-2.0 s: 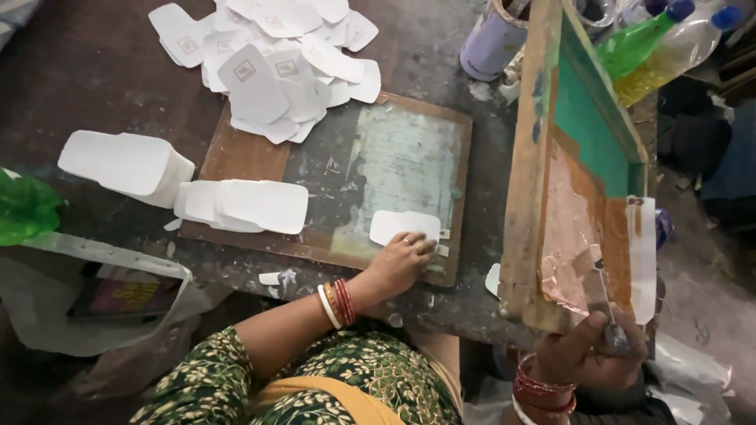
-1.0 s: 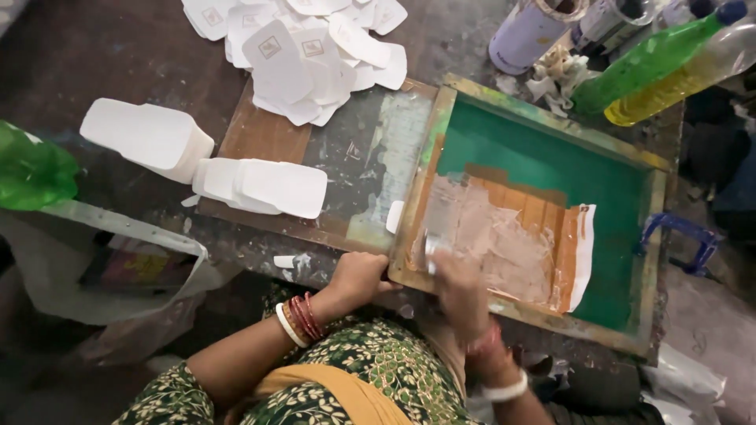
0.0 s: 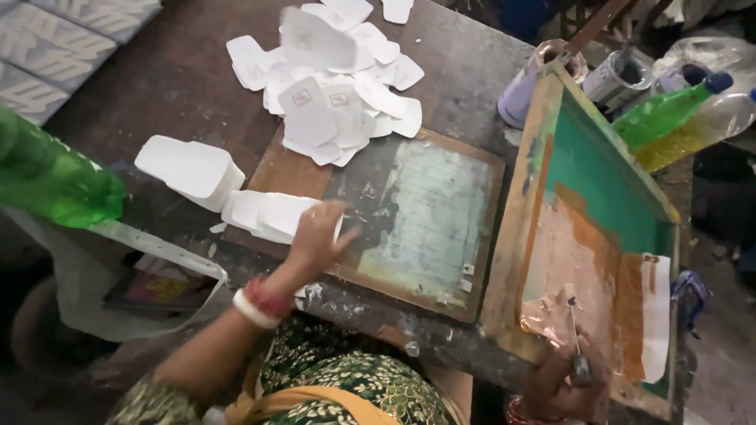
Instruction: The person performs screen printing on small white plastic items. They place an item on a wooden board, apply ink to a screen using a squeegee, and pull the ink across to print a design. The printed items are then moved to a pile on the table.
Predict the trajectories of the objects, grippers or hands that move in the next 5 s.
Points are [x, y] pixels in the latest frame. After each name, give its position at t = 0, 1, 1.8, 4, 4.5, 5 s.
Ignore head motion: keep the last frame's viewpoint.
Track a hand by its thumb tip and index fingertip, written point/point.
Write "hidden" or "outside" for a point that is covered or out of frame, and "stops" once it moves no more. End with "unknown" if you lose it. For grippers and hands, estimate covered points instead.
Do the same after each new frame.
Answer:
wooden screen printing frame with green mesh: [591, 230] [599, 225] [546, 243] hidden [641, 229] [570, 240]
small ink-covered squeegee: [574, 334] [618, 347] [483, 307] hidden [664, 346] [525, 324]
flat white plastic piece: [293, 217] [423, 242] [407, 255] hidden hidden hidden
flat white plastic piece: hidden [292, 222] [292, 222] [401, 248] [436, 251] [420, 250]
left hand: [355, 226]/[343, 199] [435, 282]/[444, 271] [410, 312]/[413, 324] [417, 282]/[422, 272] [443, 288]/[455, 281] [424, 318]/[424, 319]
right hand: [573, 347]/[583, 345] [619, 368]/[628, 369] [483, 314]/[489, 305] unknown

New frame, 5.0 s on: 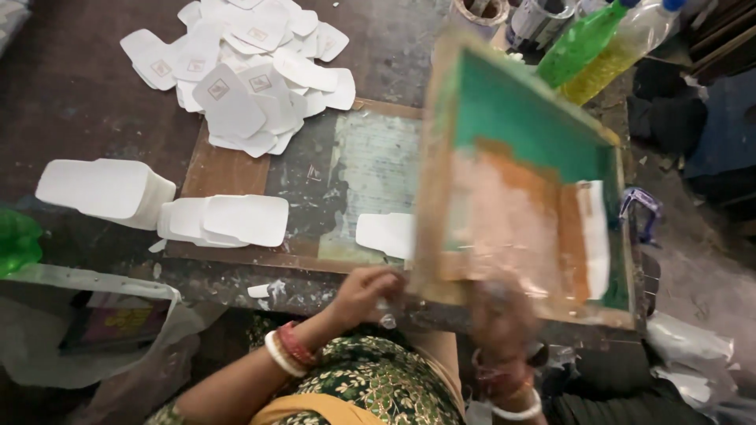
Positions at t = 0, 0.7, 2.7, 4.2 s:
wooden screen printing frame with green mesh: [523, 189] [497, 209] [557, 160] [566, 178]
small ink-covered squeegee: [494, 281] [414, 272] [589, 277] [594, 291]
flat white plastic piece: [244, 220] [244, 220] [299, 211] [384, 209]
left hand: [399, 295]/[400, 296] [382, 303]/[365, 290] [289, 207]/[266, 182] [401, 252]/[411, 233]
right hand: [483, 280]/[490, 274] [419, 297]/[413, 278] [579, 343]/[594, 333] [598, 320]/[607, 319]

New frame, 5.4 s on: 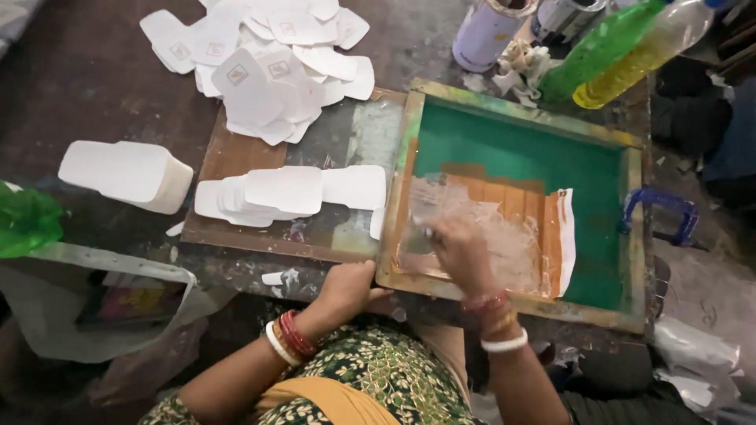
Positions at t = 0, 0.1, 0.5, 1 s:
wooden screen printing frame with green mesh: [517, 207] [512, 211] [528, 201] [562, 176]
small ink-covered squeegee: [424, 227] [426, 210] [453, 282] [570, 298]
flat white plastic piece: [377, 223] [377, 223] [377, 223] [396, 204]
left hand: [389, 293]/[366, 279] [389, 299]/[366, 284] [409, 313]/[397, 295] [375, 188]/[378, 187]
right hand: [430, 237]/[424, 223] [429, 227]/[422, 213] [456, 291]/[459, 281] [562, 311]/[578, 308]

